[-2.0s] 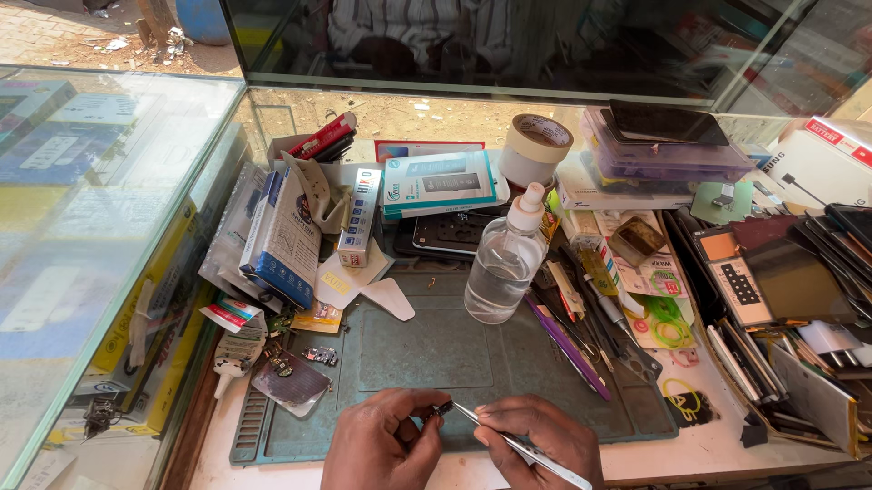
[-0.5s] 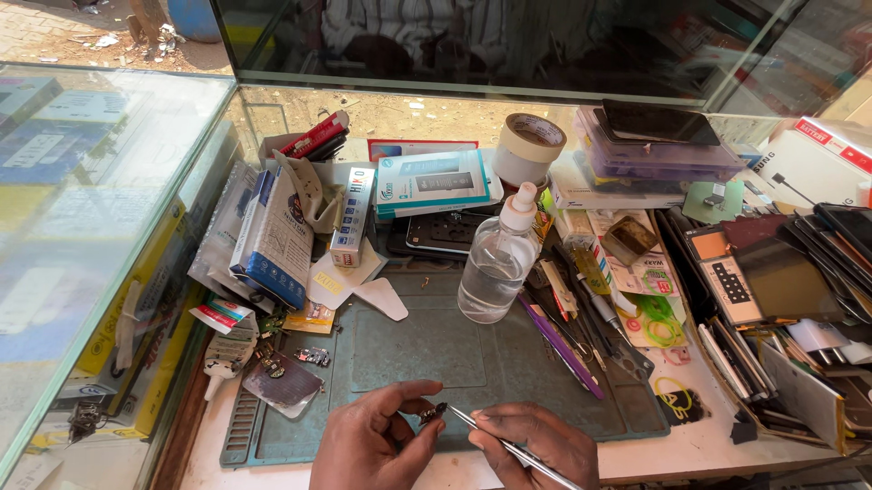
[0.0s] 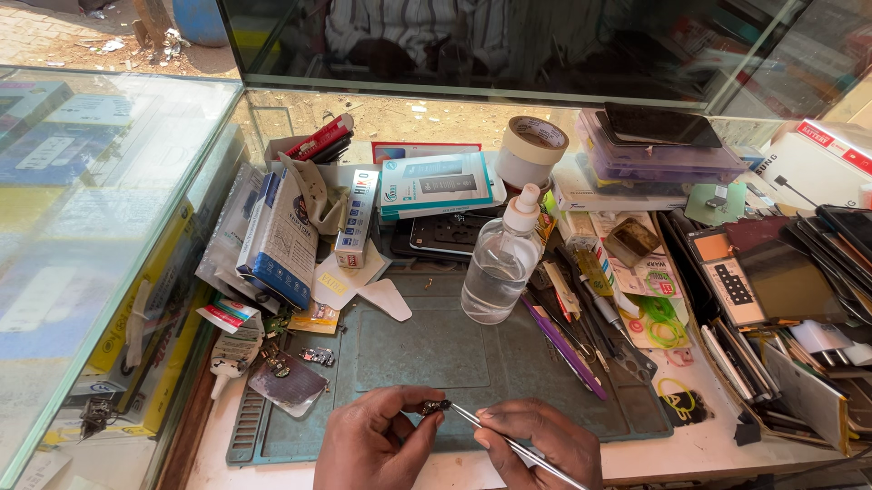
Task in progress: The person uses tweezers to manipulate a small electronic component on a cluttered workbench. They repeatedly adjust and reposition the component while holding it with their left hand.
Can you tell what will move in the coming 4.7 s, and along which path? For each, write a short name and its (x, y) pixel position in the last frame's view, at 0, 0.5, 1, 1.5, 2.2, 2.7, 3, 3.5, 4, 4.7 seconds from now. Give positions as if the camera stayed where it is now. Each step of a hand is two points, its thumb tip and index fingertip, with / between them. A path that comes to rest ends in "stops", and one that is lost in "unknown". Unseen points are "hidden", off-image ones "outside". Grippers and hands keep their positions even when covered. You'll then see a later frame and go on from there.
metal tweezers: (518, 448) (501, 457) (497, 443) (511, 443) (512, 442) (513, 438) (517, 441) (522, 436) (518, 446) (501, 453)
small black circuit board: (433, 407) (426, 409) (419, 402) (418, 393) (425, 394) (428, 393) (432, 397) (433, 399) (441, 403) (441, 398)
left hand: (436, 422)/(436, 394) (432, 417)/(429, 397) (426, 406)/(419, 393) (426, 408)/(405, 380) (428, 405)/(422, 374) (434, 411)/(422, 383) (436, 416)/(428, 385) (441, 421)/(431, 395) (442, 425)/(436, 397) (436, 415)/(433, 392)
right hand: (483, 437)/(489, 418) (469, 452)/(481, 433) (475, 442)/(492, 424) (483, 440)/(491, 420) (483, 441)/(486, 418) (479, 436)/(485, 418) (484, 439)/(487, 418) (491, 435)/(489, 413) (483, 440)/(480, 415) (468, 451)/(473, 425)

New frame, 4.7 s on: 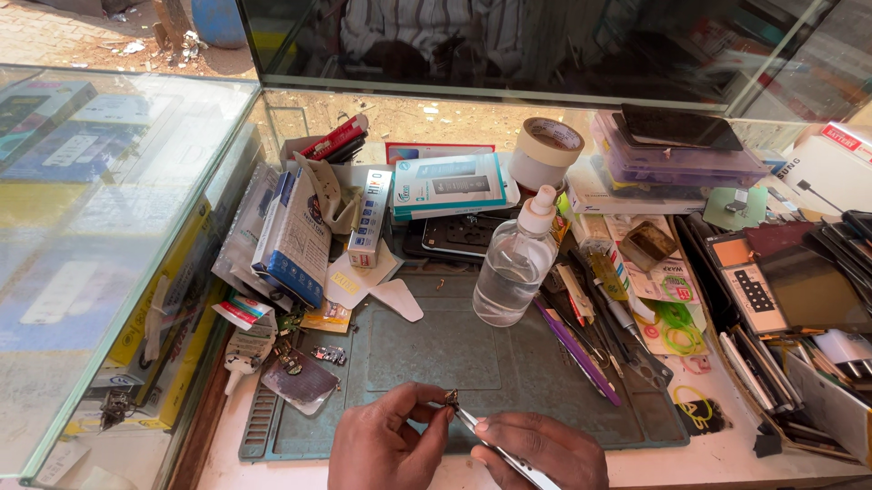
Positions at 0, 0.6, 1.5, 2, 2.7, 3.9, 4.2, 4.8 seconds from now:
metal tweezers: (511, 457) (546, 440) (551, 436) (554, 428) (555, 408) (512, 344) (502, 336) (488, 324)
small black circuit board: (451, 400) (465, 404) (467, 410) (471, 409) (476, 409) (451, 370) stops
left hand: (445, 416)/(443, 394) (449, 408)/(460, 399) (458, 438)/(460, 389) (461, 438)/(461, 387) (468, 437)/(466, 403) (429, 391)/(431, 377) (433, 391)/(435, 377) (436, 396)/(440, 383)
right hand: (477, 454)/(483, 428) (504, 441)/(509, 411) (513, 446)/(508, 419) (515, 437)/(509, 411) (530, 414)/(521, 392) (488, 366)/(499, 348) (482, 365)/(488, 350) (464, 356)/(473, 343)

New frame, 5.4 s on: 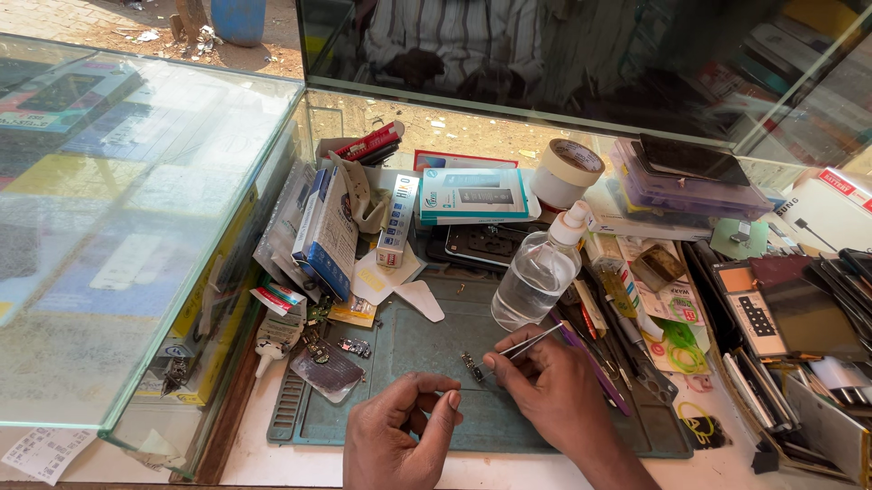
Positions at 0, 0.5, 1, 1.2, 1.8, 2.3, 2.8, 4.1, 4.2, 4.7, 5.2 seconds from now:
metal tweezers: (525, 344) (515, 349) (489, 338) (502, 334) (530, 419) (485, 431) (509, 432) (527, 386) stops
small black circuit board: (471, 366) (468, 382) (465, 384) (464, 374) (454, 390) (446, 410) (439, 399) (450, 406) (451, 407) stops
left hand: (451, 396)/(454, 385) (449, 395)/(452, 383) (449, 398)/(451, 386) (446, 401)/(445, 389) (452, 421)/(434, 367) (444, 413)/(431, 395) (431, 401)/(427, 385) (446, 415)/(439, 400) (448, 414)/(442, 397) (453, 416)/(446, 401) (451, 418)/(449, 399)
right hand: (491, 361)/(503, 355) (491, 375)/(488, 368) (469, 369)/(474, 365) (476, 360)/(485, 361) (484, 418)/(485, 391) (472, 443)/(470, 413) (477, 434)/(485, 407) (490, 389)/(494, 380) stops

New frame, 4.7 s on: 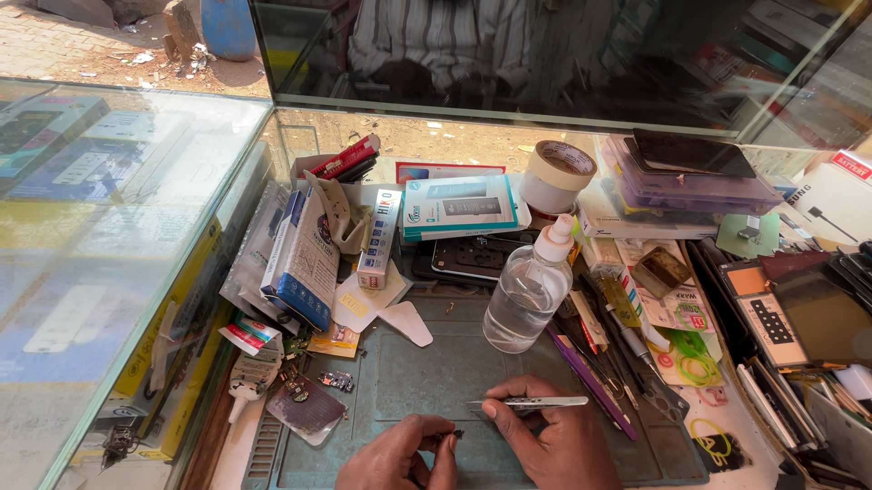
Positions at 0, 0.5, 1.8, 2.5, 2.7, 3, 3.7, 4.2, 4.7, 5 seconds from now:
metal tweezers: (529, 402) (528, 403) (619, 382) (631, 400) (627, 410) (586, 421) (550, 434) (526, 442) (515, 441) (512, 439)
right hand: (487, 408)/(495, 400) (488, 409)/(493, 395) (730, 420)/(601, 341) (748, 416)/(615, 369) (742, 417)/(612, 392) (559, 386)/(539, 397) (530, 421)/(521, 392) (504, 422)/(494, 405) (491, 426)/(488, 412) (494, 431)/(490, 417)

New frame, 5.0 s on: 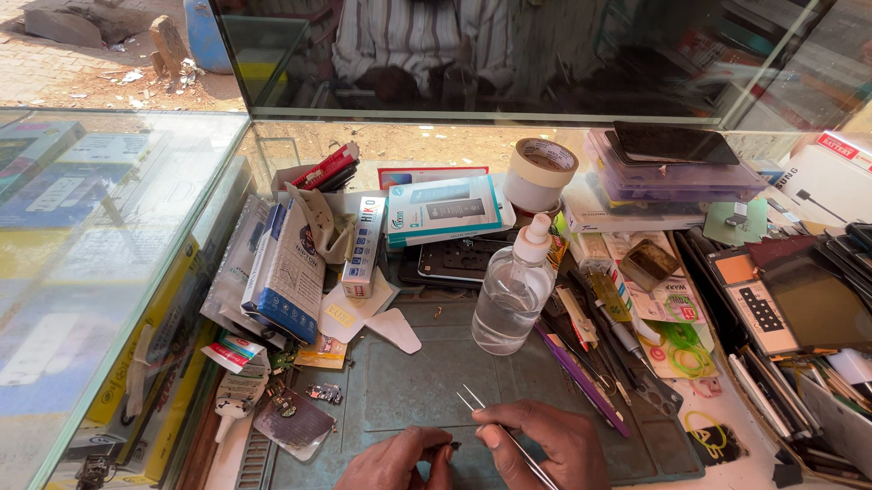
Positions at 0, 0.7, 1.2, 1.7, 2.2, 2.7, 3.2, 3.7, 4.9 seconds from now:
metal tweezers: (510, 441) (590, 436) (565, 450) (564, 447) (551, 442) (585, 423) (507, 439) (572, 415) (574, 457)
small black circuit board: (452, 446) (451, 444) (456, 445) (456, 446) (455, 442) (455, 444) (457, 443) (456, 444) (472, 452)
left hand: (449, 454)/(443, 433) (440, 443)/(436, 430) (444, 439)/(439, 429) (444, 444)/(443, 432) (443, 441)/(441, 429) (440, 446)/(438, 434) (454, 434)/(446, 428) (444, 437)/(443, 426) (463, 451)/(460, 439)
right hand: (491, 434)/(487, 419) (559, 390)/(549, 417) (542, 420)/(539, 442) (549, 420)/(540, 433) (559, 441)/(530, 428) (671, 444)/(567, 402) (502, 442)/(510, 440) (683, 415)/(535, 385) (567, 432)/(538, 448)

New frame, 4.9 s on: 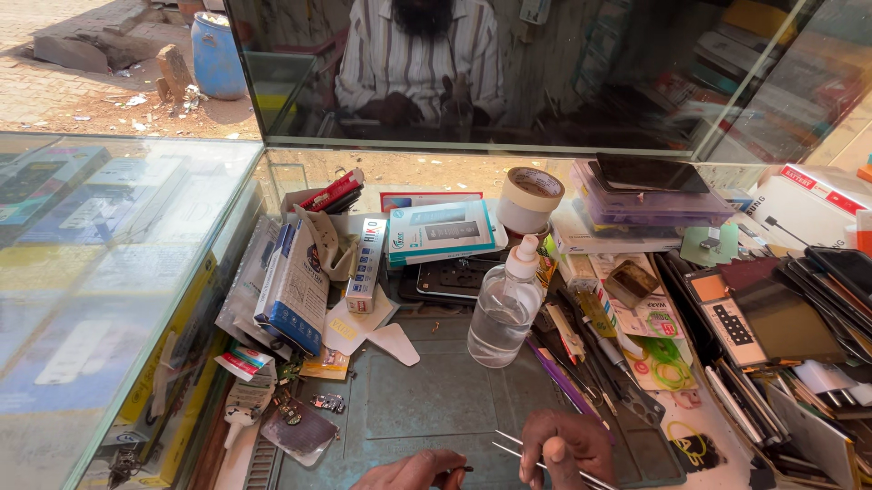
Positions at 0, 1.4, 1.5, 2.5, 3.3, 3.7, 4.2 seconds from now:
metal tweezers: (565, 470) (544, 436) (548, 437) (560, 403) (513, 468) (484, 466) (498, 453)
small black circuit board: (467, 468) (467, 473) (467, 474) (449, 456) hidden hidden hidden
left hand: (458, 468)/(455, 455) (465, 468)/(457, 461) (466, 470)/(455, 466) (435, 450)/(435, 442) (456, 484)/(456, 475) (452, 486)/(453, 473) (460, 479)/(456, 466)
right hand: (558, 444)/(531, 463) (536, 423)/(521, 410) (541, 425)/(528, 412) (552, 381)/(519, 362) (520, 451)/(548, 477) (488, 469)/(519, 481) (500, 474)/(497, 461)

